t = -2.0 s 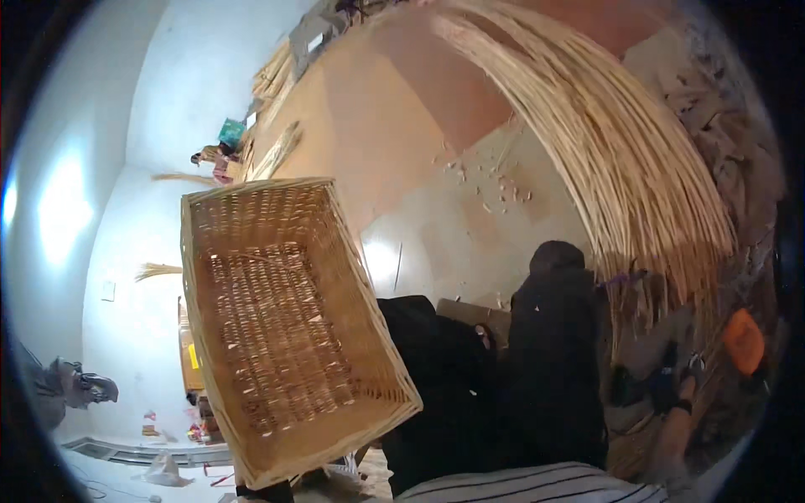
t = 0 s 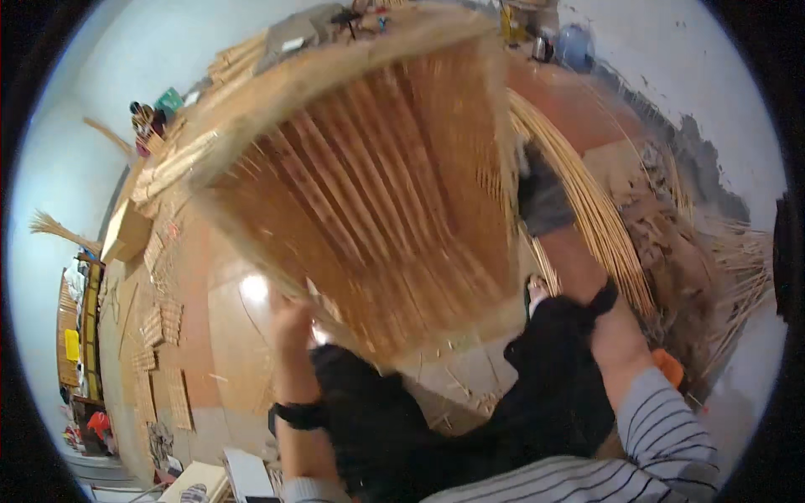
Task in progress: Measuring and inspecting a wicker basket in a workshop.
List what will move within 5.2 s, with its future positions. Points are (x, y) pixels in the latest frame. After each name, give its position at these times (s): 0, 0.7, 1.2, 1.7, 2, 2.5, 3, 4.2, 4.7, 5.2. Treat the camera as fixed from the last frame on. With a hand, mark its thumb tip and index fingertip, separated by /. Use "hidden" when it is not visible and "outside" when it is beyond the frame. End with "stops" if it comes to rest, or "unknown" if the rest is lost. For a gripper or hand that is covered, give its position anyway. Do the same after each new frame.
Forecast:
rectangular wicker basket: (371, 195) (422, 300) (424, 293) (414, 294) (434, 302) (397, 223) (425, 306) (448, 282) (465, 330) (448, 322)
blue and white tape measure: (522, 161) (506, 297) (387, 294) (387, 305) (485, 253) (485, 205) (510, 284) hidden (522, 241) (522, 241)
left hand: (308, 297)/(291, 269) (400, 358)/(398, 355) (421, 295)/(413, 279) (421, 298)/(413, 285) (358, 282)/(369, 284) (322, 263)/(340, 256) (405, 351)/(405, 354) (427, 334)/(421, 343) (413, 354)/(434, 352) (409, 351)/(433, 364)
right hand: (515, 159)/(519, 151) (500, 292)/(504, 303) (391, 296)/(395, 277) (396, 295)/(396, 280) (475, 241)/(474, 247) (485, 204)/(467, 205) (496, 287)/(502, 285) (487, 331)/(499, 319) (519, 304)/(551, 297) (490, 282)/(523, 275)

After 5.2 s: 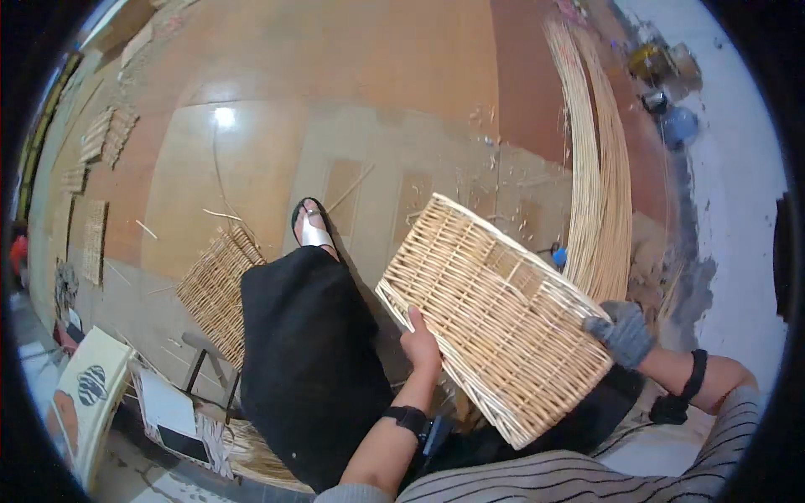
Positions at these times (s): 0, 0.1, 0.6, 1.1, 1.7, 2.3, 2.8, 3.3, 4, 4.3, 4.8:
rectangular wicker basket: (491, 317) (493, 319) (467, 273) (437, 278) (454, 285) (588, 293) (614, 392) (607, 411) (590, 330) (449, 241) (431, 256)
left hand: (413, 312)/(424, 332) (411, 311)/(424, 328) (425, 295)/(411, 288) (364, 212)/(347, 190) (345, 264)/(343, 260) (382, 441)/(389, 356) outside/(613, 472) outside (574, 357)/(625, 298) (402, 295)/(389, 273) (382, 280)/(369, 283)
right hand: (586, 330)/(599, 332) (579, 326)/(593, 323) (427, 380)/(435, 369) (488, 340)/(498, 341) (524, 296)/(534, 288) (727, 320)/(730, 306) (680, 407)/(690, 397) (675, 422)/(684, 407) (684, 361)/(689, 353) (511, 302)/(526, 297) (479, 290)/(499, 283)

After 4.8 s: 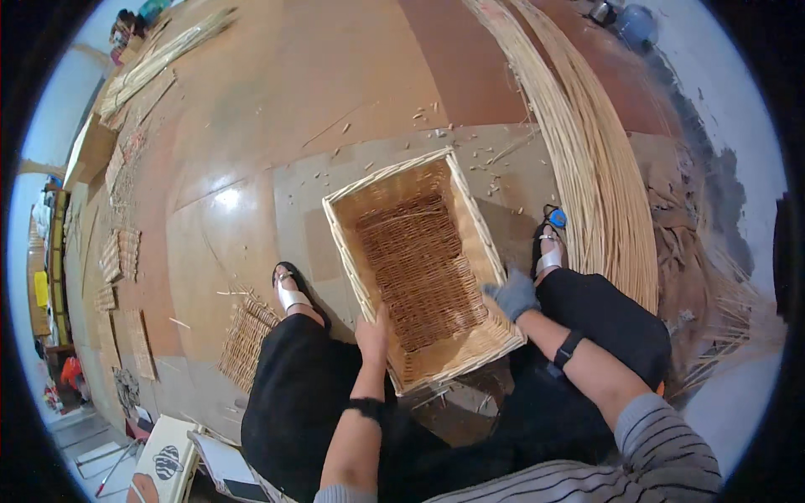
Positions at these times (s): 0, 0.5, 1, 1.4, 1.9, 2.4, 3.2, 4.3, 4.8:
rectangular wicker basket: (421, 270) (429, 270) (423, 269) (429, 269) (429, 269) (415, 271) (419, 268) (436, 280) (436, 280)
blue and white tape measure: (557, 218) (557, 218) (557, 218) (557, 218) (557, 218) (557, 218) (555, 214) (512, 446) (519, 442)
left hand: (384, 307)/(376, 313) (379, 286)/(370, 297) (360, 342)/(386, 348) (352, 350)/(383, 346) (370, 359)/(380, 365) (425, 370)/(415, 354) (462, 384)/(461, 361) (497, 428)/(502, 412) (488, 423)/(487, 420)
right hand: (485, 286)/(507, 270) (471, 232)/(491, 225) (541, 287)/(537, 295) (507, 295)/(511, 297) (514, 329)/(515, 312) (523, 268)/(524, 267) (555, 220)/(558, 212) (499, 439)/(501, 408) (509, 431)/(497, 421)

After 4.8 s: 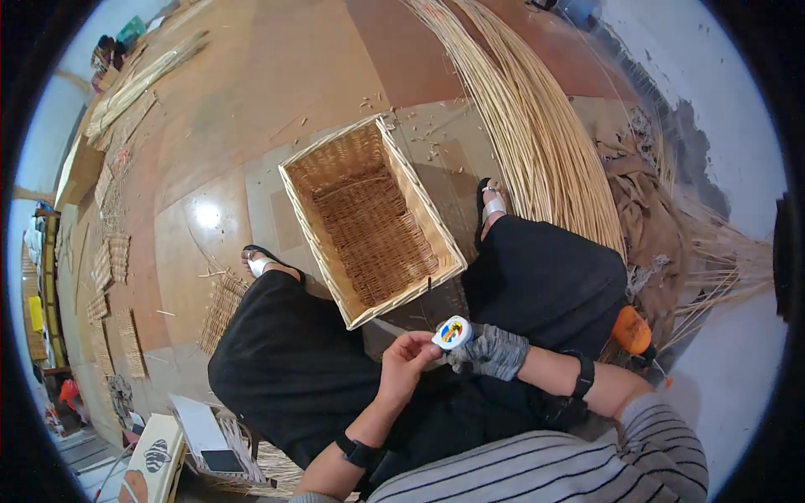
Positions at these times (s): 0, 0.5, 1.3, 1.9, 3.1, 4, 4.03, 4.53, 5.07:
rectangular wicker basket: (371, 224) (371, 224) (371, 224) (371, 224) (371, 224) (364, 219) (362, 215) (344, 213) (356, 208)
blue and white tape measure: (452, 333) (487, 254) (499, 254) (505, 260) (420, 118) (377, 167) (377, 170) (401, 196) (437, 225)
left hand: (435, 344)/(434, 342) (336, 302)/(337, 307) (341, 327)/(341, 330) (348, 336)/(346, 339) (275, 202)/(276, 208) (345, 268)/(343, 267) (347, 269)/(345, 269) (347, 261)/(352, 265) (279, 290)/(281, 293)
right hand: (459, 351)/(449, 347) (493, 279)/(484, 272) (476, 266)/(481, 266) (493, 275)/(477, 280) (415, 132)/(420, 130) (376, 167)/(382, 163) (373, 168)/(378, 163) (404, 187)/(409, 187) (444, 230)/(445, 228)

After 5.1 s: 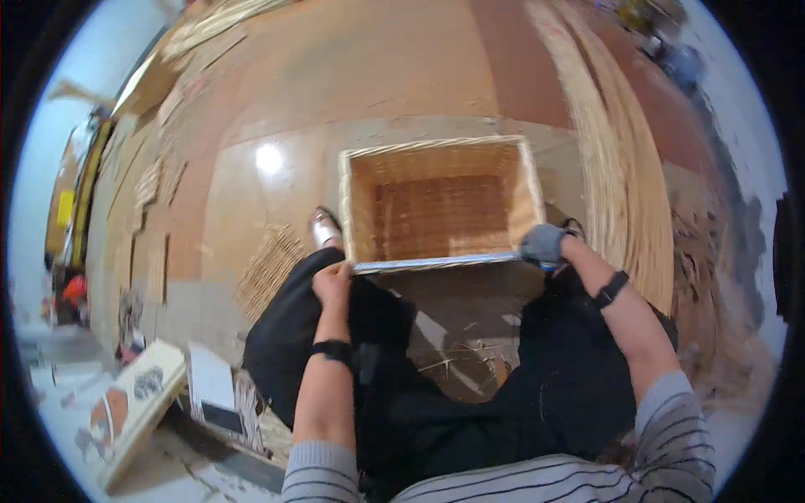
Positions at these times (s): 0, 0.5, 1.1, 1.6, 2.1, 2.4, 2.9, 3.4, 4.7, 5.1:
rectangular wicker basket: (443, 205) (443, 205) (443, 205) (443, 205) (443, 205) (443, 205) (452, 212) (448, 235) (461, 251) (462, 258)
blue and white tape measure: (538, 258) (576, 258) (578, 258) (594, 241) (560, 149) (555, 149) (601, 207) hidden hidden hidden
left hand: (345, 263)/(345, 266) (337, 262)/(339, 263) (339, 262)/(340, 267) (346, 243)/(344, 239) (349, 182)/(339, 166) (342, 183)/(333, 167) (357, 221)/(354, 218) (363, 215)/(366, 214) (411, 214)/(400, 189) (444, 202)/(428, 198)
right hand: (531, 258)/(531, 256) (568, 253)/(570, 255) (572, 252)/(573, 255) (580, 240)/(581, 239) (557, 148)/(562, 150) (549, 149)/(552, 149) (591, 196)/(593, 197) (539, 217)/(550, 217) (522, 217)/(542, 191) (501, 199)/(513, 190)

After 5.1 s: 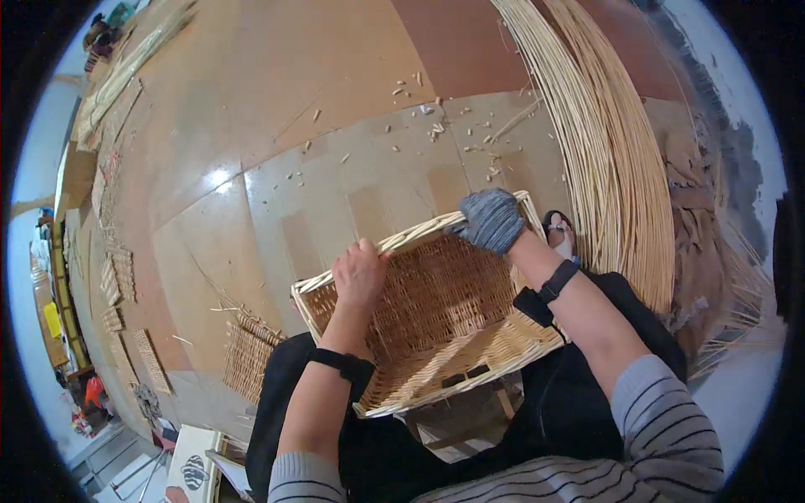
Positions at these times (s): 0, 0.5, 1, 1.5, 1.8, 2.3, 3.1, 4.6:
rectangular wicker basket: (428, 308) (441, 310) (453, 331) (452, 325) (454, 287) (474, 213) (646, 388) (676, 378)
left hand: (389, 254)/(369, 255) (307, 283)/(325, 281) (263, 350)/(284, 315) (281, 316)/(298, 289) (383, 339)/(366, 315) (400, 411)/(387, 405) outside (579, 499)/(598, 502)
right hand: (458, 231)/(471, 213) (525, 189)/(514, 200) (610, 251)/(593, 245) (584, 218)/(577, 211) (537, 249)/(548, 235) (647, 175)/(643, 175) (764, 349)/(767, 323) (682, 497)/(717, 449)

